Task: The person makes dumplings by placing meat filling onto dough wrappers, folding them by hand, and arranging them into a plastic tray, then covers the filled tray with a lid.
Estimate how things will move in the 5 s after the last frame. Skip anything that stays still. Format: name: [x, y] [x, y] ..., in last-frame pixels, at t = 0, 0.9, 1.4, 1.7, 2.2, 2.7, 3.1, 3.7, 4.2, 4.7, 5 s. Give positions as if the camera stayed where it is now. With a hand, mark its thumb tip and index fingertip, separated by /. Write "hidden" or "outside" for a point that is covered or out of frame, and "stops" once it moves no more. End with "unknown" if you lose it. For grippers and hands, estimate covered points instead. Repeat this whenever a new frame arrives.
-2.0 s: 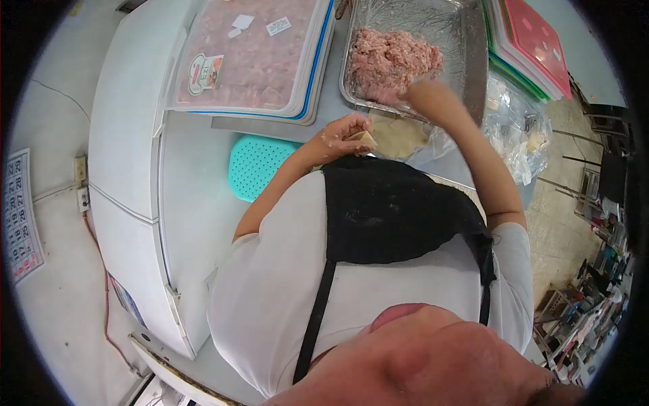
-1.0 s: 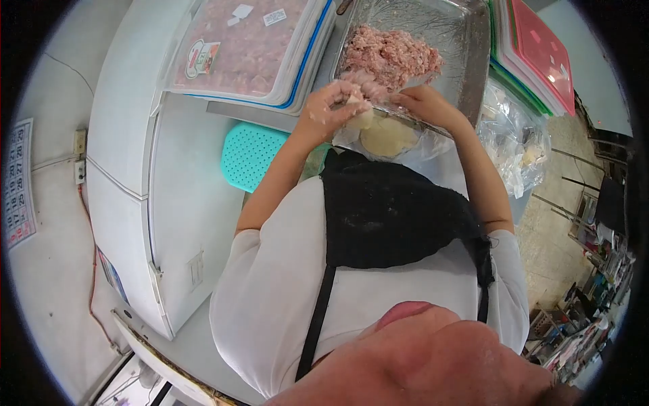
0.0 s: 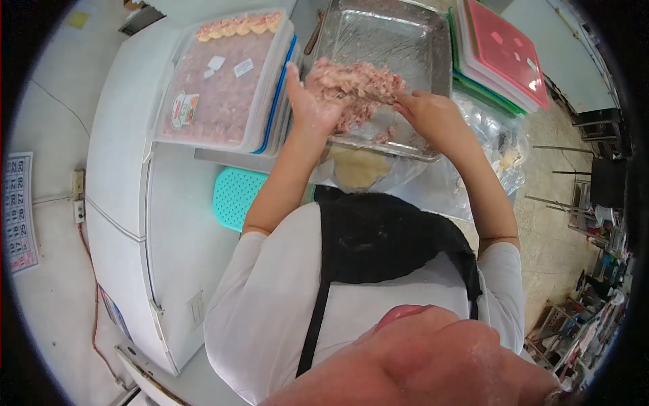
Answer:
thin filling spatula: [373, 93] [413, 103] [426, 99] [415, 107] [396, 99] [297, 85] [339, 95] [364, 121] [344, 140] [397, 119] [421, 88]
round dumpling wrapper: [331, 87] [362, 99] [366, 103] [363, 104] [337, 100] [253, 88] [194, 76] [196, 40] stops
left hand: [287, 66]/[330, 60] [375, 118]/[368, 90] [384, 115]/[377, 93] [383, 120]/[377, 103] [360, 117]/[361, 88] [266, 111]/[260, 86] [200, 91]/[201, 72] [196, 43]/[189, 17] [187, 52]/[186, 22] [307, 174]/[316, 163] [349, 178]/[353, 167]
right hand: [402, 109]/[402, 99] [435, 114]/[428, 101] [445, 113]/[435, 103] [436, 121]/[427, 107] [426, 124]/[419, 109] [326, 105]/[326, 82] [340, 107]/[345, 93] [366, 141]/[364, 135] [348, 156]/[346, 154] [404, 136]/[408, 125] [437, 104]/[442, 107]

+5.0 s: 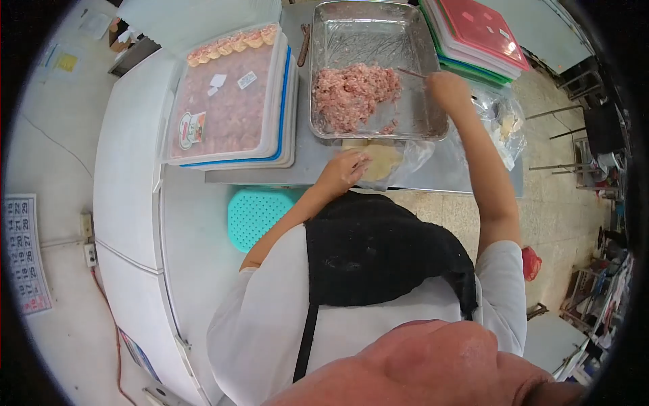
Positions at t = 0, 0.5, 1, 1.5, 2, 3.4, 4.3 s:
thin filling spatula: [414, 74] [411, 65] [410, 84] [403, 113] [397, 121] [388, 128] [376, 78]
round dumpling wrapper: hidden [373, 155] [369, 143] [374, 141] [347, 132] [379, 154] [359, 84]
left hand: [367, 169]/[368, 158] [380, 162]/[378, 154] [361, 141]/[364, 141] [364, 140]/[363, 131] [340, 130]/[336, 119] [379, 156]/[387, 147] [325, 66]/[354, 58]
right hand: [431, 85]/[436, 88] [426, 74]/[427, 75] [426, 89]/[427, 88] [422, 111]/[424, 111] [420, 117]/[421, 117] [401, 127]/[407, 127] [391, 88]/[388, 89]

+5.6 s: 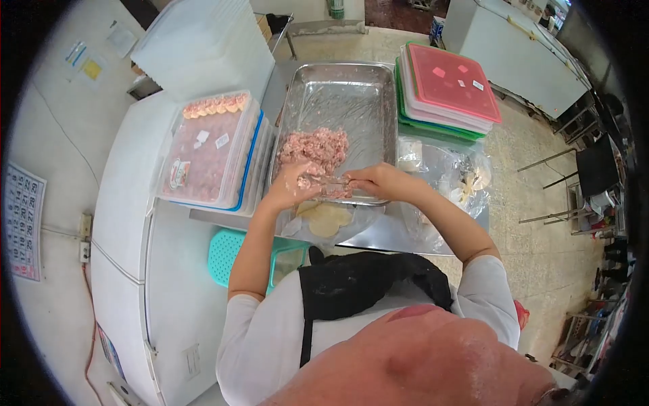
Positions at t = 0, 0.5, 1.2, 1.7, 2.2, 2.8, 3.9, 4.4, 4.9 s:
thin filling spatula: [333, 181] [364, 147] [357, 161] [339, 171] [300, 148] [351, 194] [342, 195] [274, 140] [331, 190]
round dumpling wrapper: [306, 183] [308, 167] [308, 172] [307, 167] [265, 153] [174, 115] [179, 110] stops
left hand: [317, 186]/[315, 170] [320, 176]/[311, 151] [326, 183]/[318, 158] [319, 183]/[318, 166] [274, 169]/[273, 149] [179, 119]/[170, 105] [178, 117]/[177, 103] [247, 194]/[272, 154] [306, 214]/[305, 210]
right hand: [355, 183]/[349, 175] [381, 158]/[382, 154] [377, 168]/[374, 165] [364, 176]/[359, 165] [312, 167]/[314, 156] [354, 212]/[355, 207] [344, 216]/[346, 209] [298, 163]/[299, 152] [346, 190]/[351, 185]

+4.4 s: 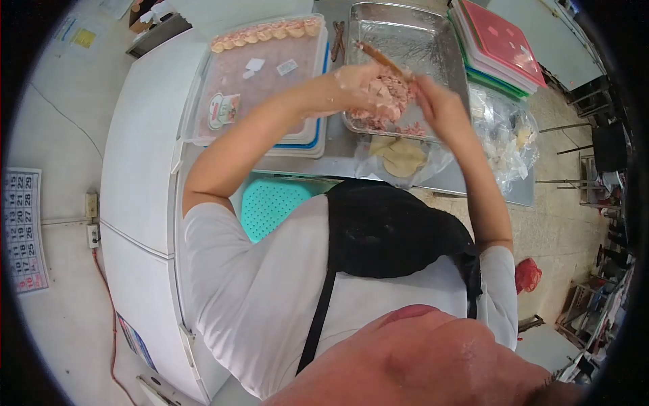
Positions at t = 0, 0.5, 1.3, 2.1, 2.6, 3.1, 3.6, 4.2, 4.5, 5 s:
thin filling spatula: [386, 62] [416, 127] [427, 119] [401, 123] [402, 119] [398, 127] [406, 123] [403, 123] [398, 122] [408, 128]
round dumpling wrapper: hidden hidden hidden [370, 141] [378, 147] [385, 146] [368, 118] [409, 153] [417, 149] [412, 147]
left hand: [385, 116]/[399, 75] [394, 151]/[389, 147] [383, 152]/[381, 143] [360, 147]/[362, 146] [384, 146]/[382, 138] [386, 151]/[383, 143] [354, 118]/[361, 114] [403, 153]/[407, 147] [411, 149]/[414, 141] [409, 152]/[408, 141]
right hand: [418, 90]/[416, 79] [432, 128]/[433, 124] [450, 120]/[446, 117] [414, 122]/[414, 121] [420, 122]/[423, 122] [417, 127]/[420, 127] [422, 122]/[429, 123] [422, 119]/[428, 119] [409, 121]/[414, 121] [420, 127]/[426, 127]

